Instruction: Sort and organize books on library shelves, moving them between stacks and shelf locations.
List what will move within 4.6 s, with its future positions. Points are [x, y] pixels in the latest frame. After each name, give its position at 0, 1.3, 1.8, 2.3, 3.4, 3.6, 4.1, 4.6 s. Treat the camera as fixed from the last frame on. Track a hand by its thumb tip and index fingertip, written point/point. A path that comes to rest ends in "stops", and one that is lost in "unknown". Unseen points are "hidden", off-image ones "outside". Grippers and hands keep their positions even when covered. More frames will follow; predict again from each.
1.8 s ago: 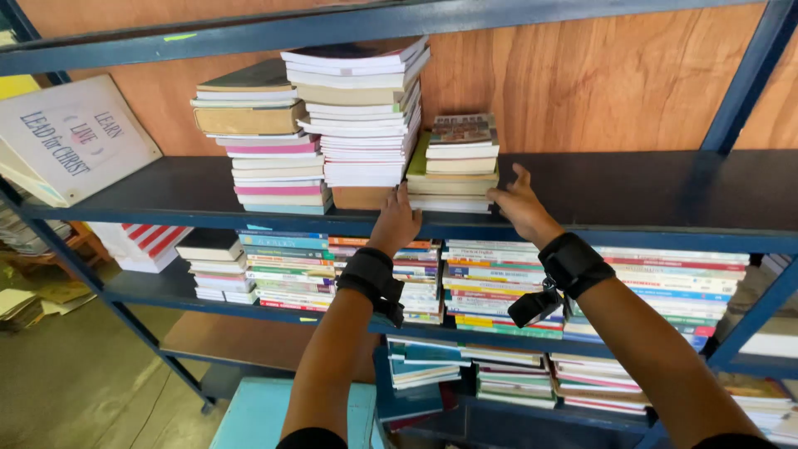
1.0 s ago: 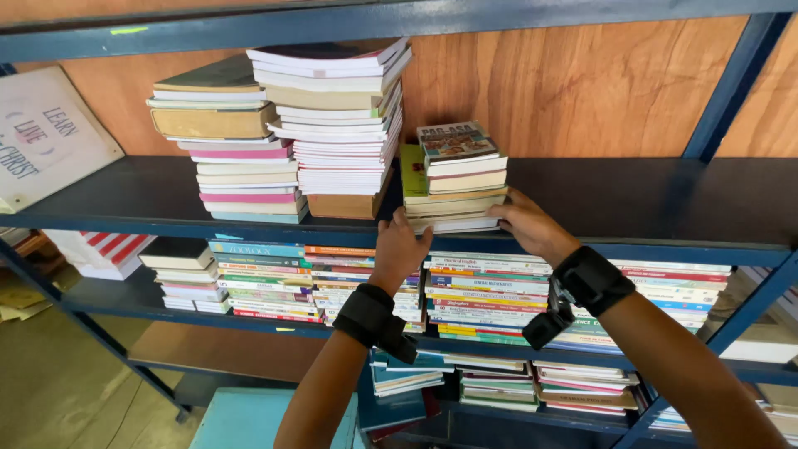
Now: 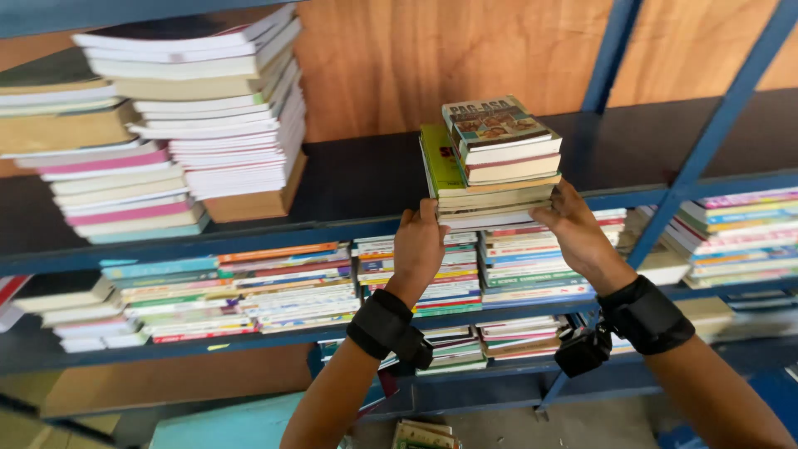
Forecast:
stack of books with green cover: [486, 191] [597, 171] [578, 169] stops
stack of yellow-red Reading workbooks: [190, 50] [190, 50] [190, 50] [190, 50] [237, 70] [242, 73] [273, 76] [354, 116]
PAG-ASA paperback book: [496, 123] [613, 104] [593, 107] stops
Pilipinas New Testament book: [512, 152] [646, 127] hidden hidden hidden hidden hidden [622, 130]
The Great Controversy book: [512, 171] [646, 144] hidden hidden hidden hidden hidden [620, 149]
left hand: [447, 229]/[435, 205] [556, 214]/[551, 179] [394, 180]/[382, 129] [213, 153]/[171, 52] [209, 116]/[183, 48] [215, 119]/[187, 51] [232, 135]/[223, 73] [304, 168]/[315, 114]
right hand: [534, 213]/[540, 171] [619, 192]/[692, 144] [428, 181]/[442, 119] [268, 139]/[215, 46] [300, 116]/[270, 43] [300, 100]/[274, 47] [342, 121]/[310, 65] [411, 164]/[393, 109]

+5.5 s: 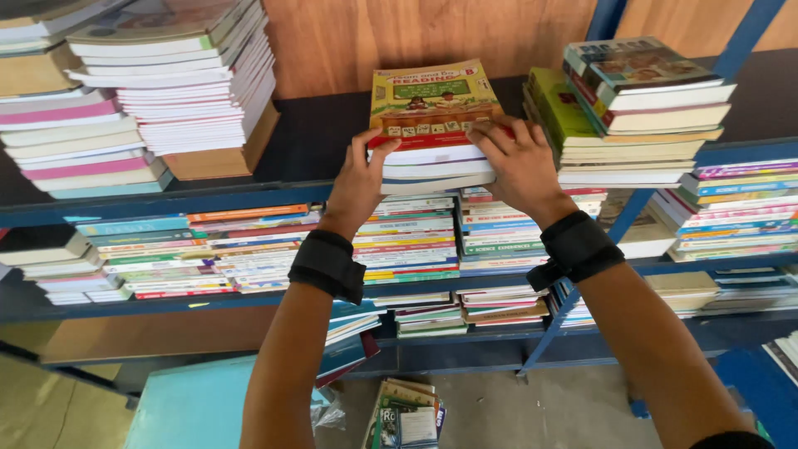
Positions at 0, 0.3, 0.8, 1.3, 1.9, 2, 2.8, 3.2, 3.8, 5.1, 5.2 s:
stack of yellow-red Reading workbooks: [434, 118] [452, 115] [449, 113] [449, 106] [420, 118] [420, 118] [420, 118] [420, 118] hidden hidden hidden
PAG-ASA paperback book: [641, 65] [641, 65] [641, 65] [641, 65] [641, 65] [637, 58] [687, 253] [674, 390] outside outside outside
left hand: [387, 184]/[395, 140] [436, 197]/[418, 140] [438, 182]/[415, 140] [442, 175]/[411, 130] [588, 117]/[579, 37] [618, 112]/[614, 40] [666, 308]/[670, 288] outside/[659, 436] outside outside outside
right hand: [488, 179]/[472, 133] [503, 189]/[497, 131] [487, 184]/[493, 133] [517, 167]/[511, 136] [616, 116]/[636, 58] [634, 110]/[640, 68] [709, 298]/[707, 273] outside/[705, 423] outside outside outside

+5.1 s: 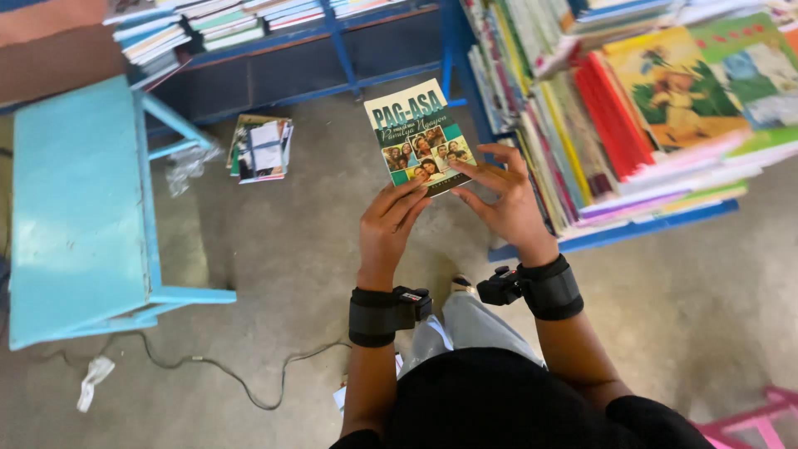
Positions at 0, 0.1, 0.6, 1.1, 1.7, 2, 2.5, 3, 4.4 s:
PAG-ASA paperback book: [420, 140] [445, 146] [633, 110] [671, 92] [641, 89] [634, 91] [629, 94] [628, 89] [642, 97]
left hand: [429, 203]/[422, 189] [449, 208]/[444, 194] [625, 174]/[634, 157] [664, 154]/[664, 131] [666, 143]/[624, 101] [648, 170]/[639, 103] [644, 176]/[635, 103] [626, 170]/[625, 102] [382, 171]/[371, 140]
right hand: [454, 194]/[454, 158] [474, 202]/[476, 165] [645, 171]/[669, 134] [706, 135]/[711, 117] [668, 116]/[690, 86] [668, 115]/[687, 80] [660, 122]/[681, 84] [660, 122]/[685, 84] [399, 162]/[385, 127]

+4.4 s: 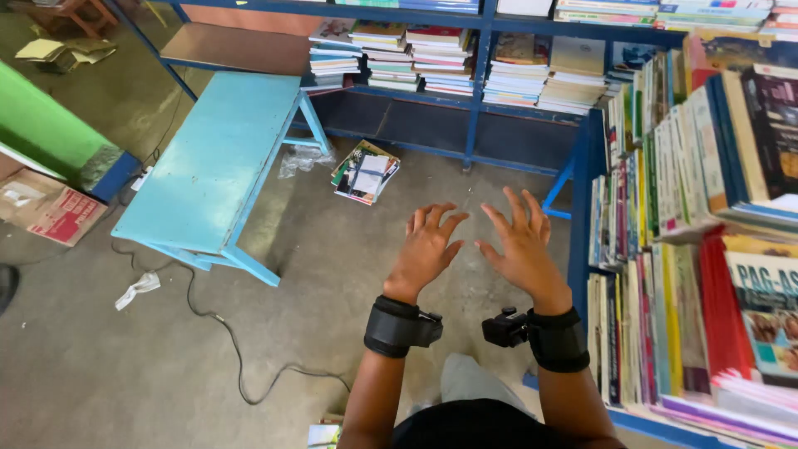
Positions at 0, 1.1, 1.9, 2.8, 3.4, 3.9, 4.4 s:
Pilipinas New Testament book: hidden hidden outside outside outside [609, 18] [717, 37]
left hand: [460, 246]/[464, 216] [448, 68]/[450, 46] outside outside outside [555, 45]/[565, 30] [648, 61]/[668, 47]
right hand: [479, 246]/[482, 210] [454, 85]/[457, 51] outside outside outside [588, 67]/[619, 45] [703, 74]/[717, 62]

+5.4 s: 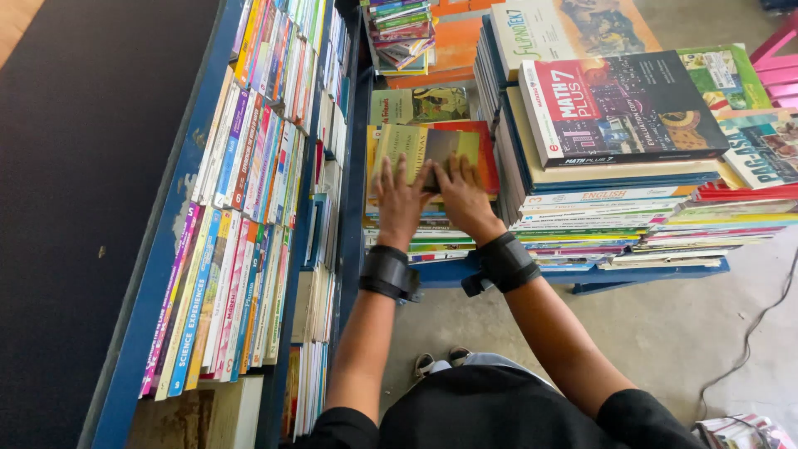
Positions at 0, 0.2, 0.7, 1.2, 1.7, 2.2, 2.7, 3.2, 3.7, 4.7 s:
Pilipinas New Testament book: [428, 158] [435, 151] [436, 151] [437, 150] [434, 153] [443, 159] [435, 162] [409, 168] stops
left hand: [436, 197]/[433, 161] [436, 188]/[435, 161] [425, 184]/[418, 155] [421, 185]/[412, 153] [418, 196]/[408, 161] [419, 195]/[414, 166] [415, 201]/[409, 174] [374, 274]/[358, 248] outside outside
right hand: [447, 191]/[438, 161] [457, 186]/[449, 157] [442, 184]/[451, 152] [443, 185]/[450, 153] [451, 203]/[447, 156] [449, 198]/[454, 162] [448, 202]/[452, 165] [421, 256]/[411, 217] outside outside

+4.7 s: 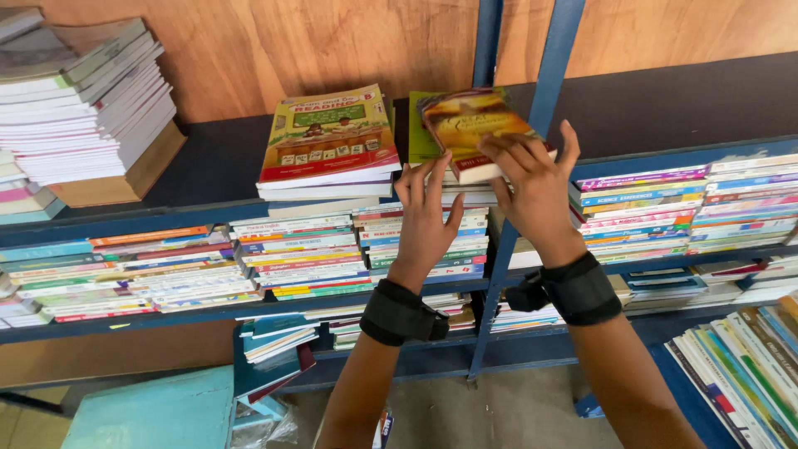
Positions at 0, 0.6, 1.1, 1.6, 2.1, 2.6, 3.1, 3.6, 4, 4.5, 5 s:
The Great Controversy book: [480, 130] [647, 193] outside outside outside outside outside outside outside outside outside
left hand: [462, 196]/[449, 155] [562, 181]/[596, 167] [767, 233]/outside outside outside outside outside outside outside outside [668, 295]/[700, 283]
right hand: [495, 176]/[484, 145] [732, 241]/[741, 223] outside outside outside outside outside outside outside outside [692, 334]/[731, 302]

